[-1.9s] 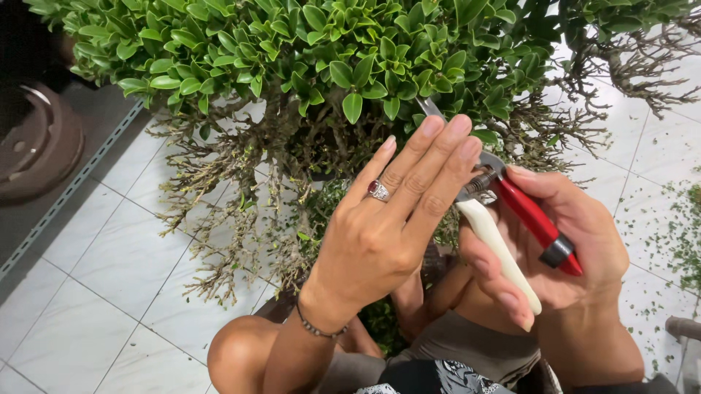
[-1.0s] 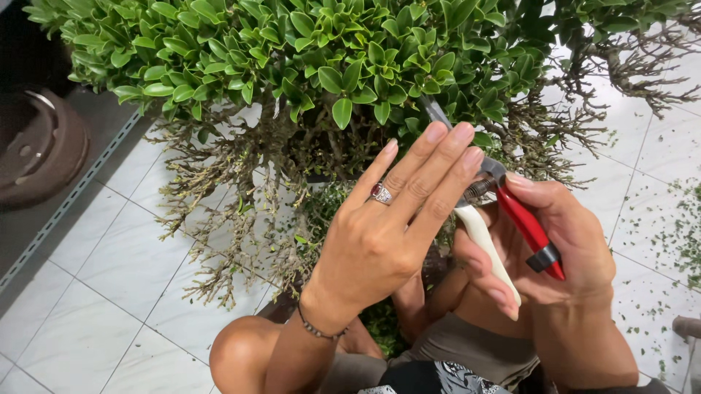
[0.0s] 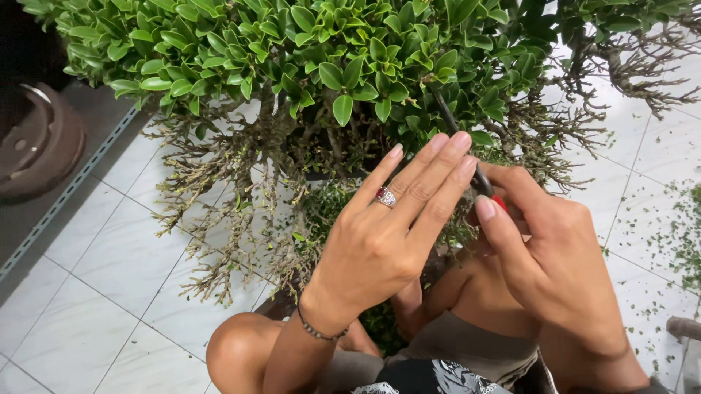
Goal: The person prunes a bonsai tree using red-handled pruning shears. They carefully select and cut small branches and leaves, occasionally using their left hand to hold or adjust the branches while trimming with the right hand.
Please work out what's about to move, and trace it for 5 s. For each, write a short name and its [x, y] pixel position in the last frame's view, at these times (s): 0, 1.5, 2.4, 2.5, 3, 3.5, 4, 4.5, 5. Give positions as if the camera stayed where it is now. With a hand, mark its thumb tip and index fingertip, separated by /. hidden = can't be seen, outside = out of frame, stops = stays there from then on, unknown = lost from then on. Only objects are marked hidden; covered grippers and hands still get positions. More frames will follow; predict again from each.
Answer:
red and white pruning shears: [482, 186] [514, 176] [536, 147] [542, 134] [546, 119] [533, 116] [537, 117] [537, 112] [544, 110]
left hand: [436, 206]/[470, 162] [447, 192]/[484, 148] [439, 185]/[500, 138] [433, 179]/[498, 132] [441, 175]/[499, 127] [441, 175]/[490, 126] [429, 174]/[490, 126] [439, 170]/[495, 118] [442, 169]/[502, 116]
right hand: [482, 205]/[471, 172] [499, 189]/[511, 140] [530, 167]/[539, 106] [536, 157]/[537, 91] [536, 146]/[541, 81] [527, 138]/[546, 68] [525, 151]/[548, 77] [532, 141]/[546, 68] [540, 143]/[553, 60]

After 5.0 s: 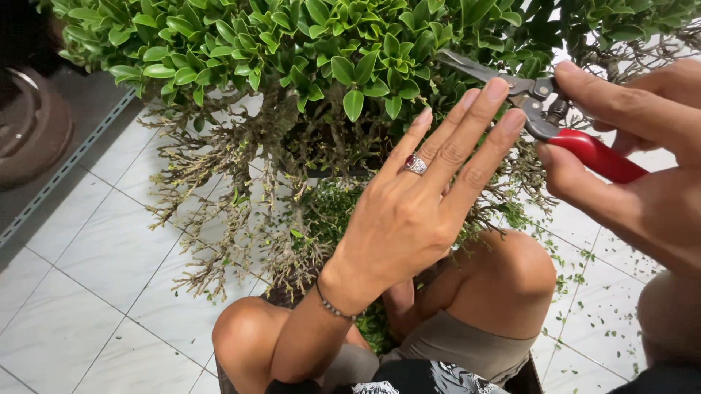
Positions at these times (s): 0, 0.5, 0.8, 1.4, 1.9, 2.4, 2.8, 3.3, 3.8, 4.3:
red and white pruning shears: [553, 115] [555, 125] [532, 200] [499, 179] [484, 163] [484, 165] [488, 161] [487, 158] [493, 137] [492, 133]
left hand: [453, 169]/[515, 118] [456, 168]/[523, 121] [477, 195]/[494, 158] [400, 98]/[400, 88] [391, 101]/[394, 93] [392, 102]/[393, 92] [393, 98]/[393, 91] [389, 99]/[393, 91] [386, 98]/[393, 90] [383, 102]/[386, 93]
right hand: [548, 148]/[564, 66] [551, 161]/[563, 81] [563, 210]/[499, 231] [521, 171]/[440, 189] [512, 151]/[428, 173] [513, 152]/[429, 176] [519, 151]/[430, 169] [514, 149]/[419, 171] [522, 126]/[432, 153] [520, 124]/[435, 149]

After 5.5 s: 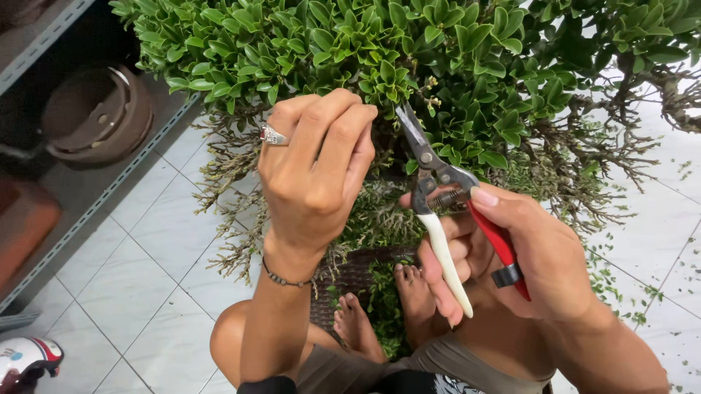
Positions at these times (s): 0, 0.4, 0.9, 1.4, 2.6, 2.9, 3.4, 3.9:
red and white pruning shears: [449, 200] [443, 200] [442, 198] [442, 198] [440, 207] [447, 210] [452, 200] [432, 201]
left hand: [369, 107]/[369, 105] [359, 109]/[365, 108] [363, 112]/[373, 107] [371, 107]/[376, 97] [375, 111]/[373, 111] [363, 118]/[371, 110] [359, 123]/[370, 113] [370, 127]/[374, 116]
right hand: [472, 193]/[400, 204] [461, 195]/[416, 215] [455, 197]/[429, 231] [454, 203]/[446, 238] [452, 215]/[437, 246] [465, 207]/[434, 245] [471, 191]/[413, 210] [441, 212]/[425, 237]

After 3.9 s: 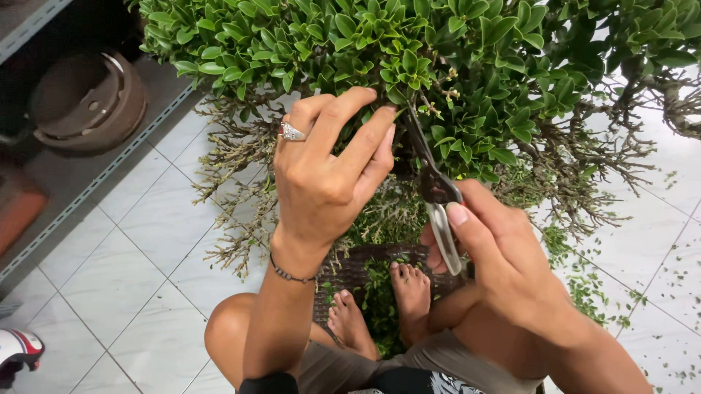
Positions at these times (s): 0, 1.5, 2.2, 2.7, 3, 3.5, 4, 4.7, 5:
red and white pruning shears: [440, 197] [438, 195] [487, 215] [516, 147] [514, 141] [519, 128] [525, 131] [550, 162] [512, 136]
left hand: [385, 120]/[389, 110] [366, 100]/[375, 98] [371, 101]/[369, 95] [381, 103]/[374, 97] [377, 104]/[373, 98] [378, 104]/[372, 103] [384, 117]/[380, 111] [377, 140]/[377, 141] [388, 102]/[372, 97]
right hand: [450, 208]/[431, 233] [435, 216]/[430, 196] [474, 238]/[467, 179] [507, 173]/[512, 120] [502, 165]/[514, 127] [513, 156]/[521, 117] [516, 155]/[517, 119] [550, 193]/[539, 127] [503, 159]/[509, 116]

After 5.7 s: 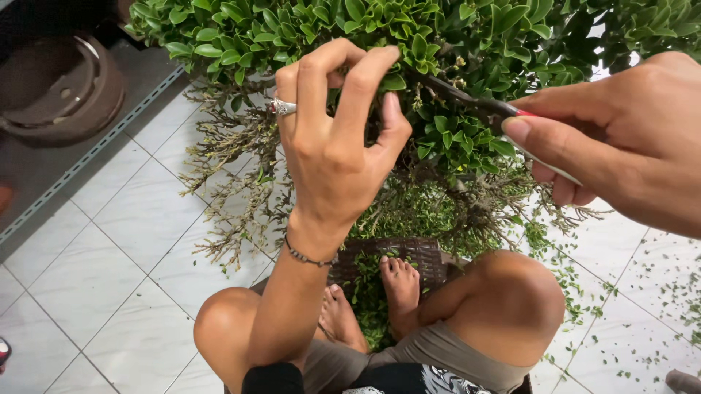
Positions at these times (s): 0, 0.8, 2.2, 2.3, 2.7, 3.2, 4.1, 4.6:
red and white pruning shears: [509, 112] [496, 121] [569, 110] [573, 109] [535, 112] [563, 108] [572, 101] [543, 92]
left hand: [380, 87]/[391, 53] [374, 68]/[389, 84] [385, 70]/[391, 61] [390, 69]/[398, 64] [397, 65]/[400, 64] [395, 64]/[399, 66] [392, 69]/[387, 52] [409, 61]/[405, 41]
right hand: [511, 124]/[504, 136] [496, 133]/[489, 128] unknown

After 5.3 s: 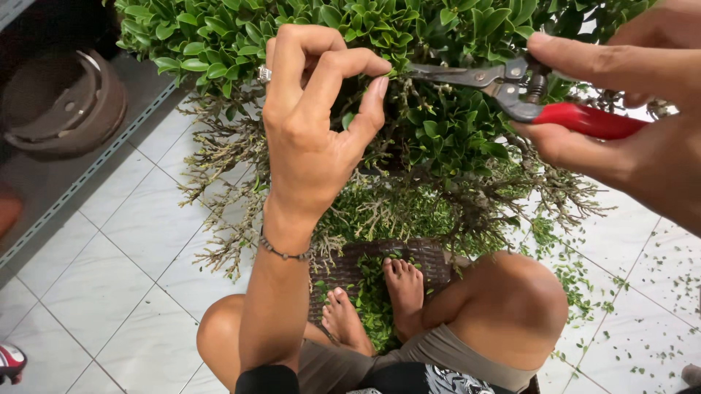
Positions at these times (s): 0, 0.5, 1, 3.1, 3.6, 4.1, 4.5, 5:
red and white pruning shears: [535, 90] [535, 82] [540, 78] [567, 56] [515, 58] [584, 66] [602, 98] [593, 121]
left hand: [382, 72]/[378, 63] [378, 63]/[377, 52] [385, 72]/[388, 58] [358, 60]/[358, 46] [369, 53]/[364, 54] [349, 57]/[409, 38] [372, 36]/[388, 62] [393, 11]/[392, 52]
right hand: [530, 123]/[540, 35] [534, 117]/[543, 23] [537, 119]/[542, 14] [580, 53]/[569, 17] [514, 100]/[508, 11] [582, 127]/[589, 4] [591, 151]/[606, 38] [589, 167]/[610, 58]

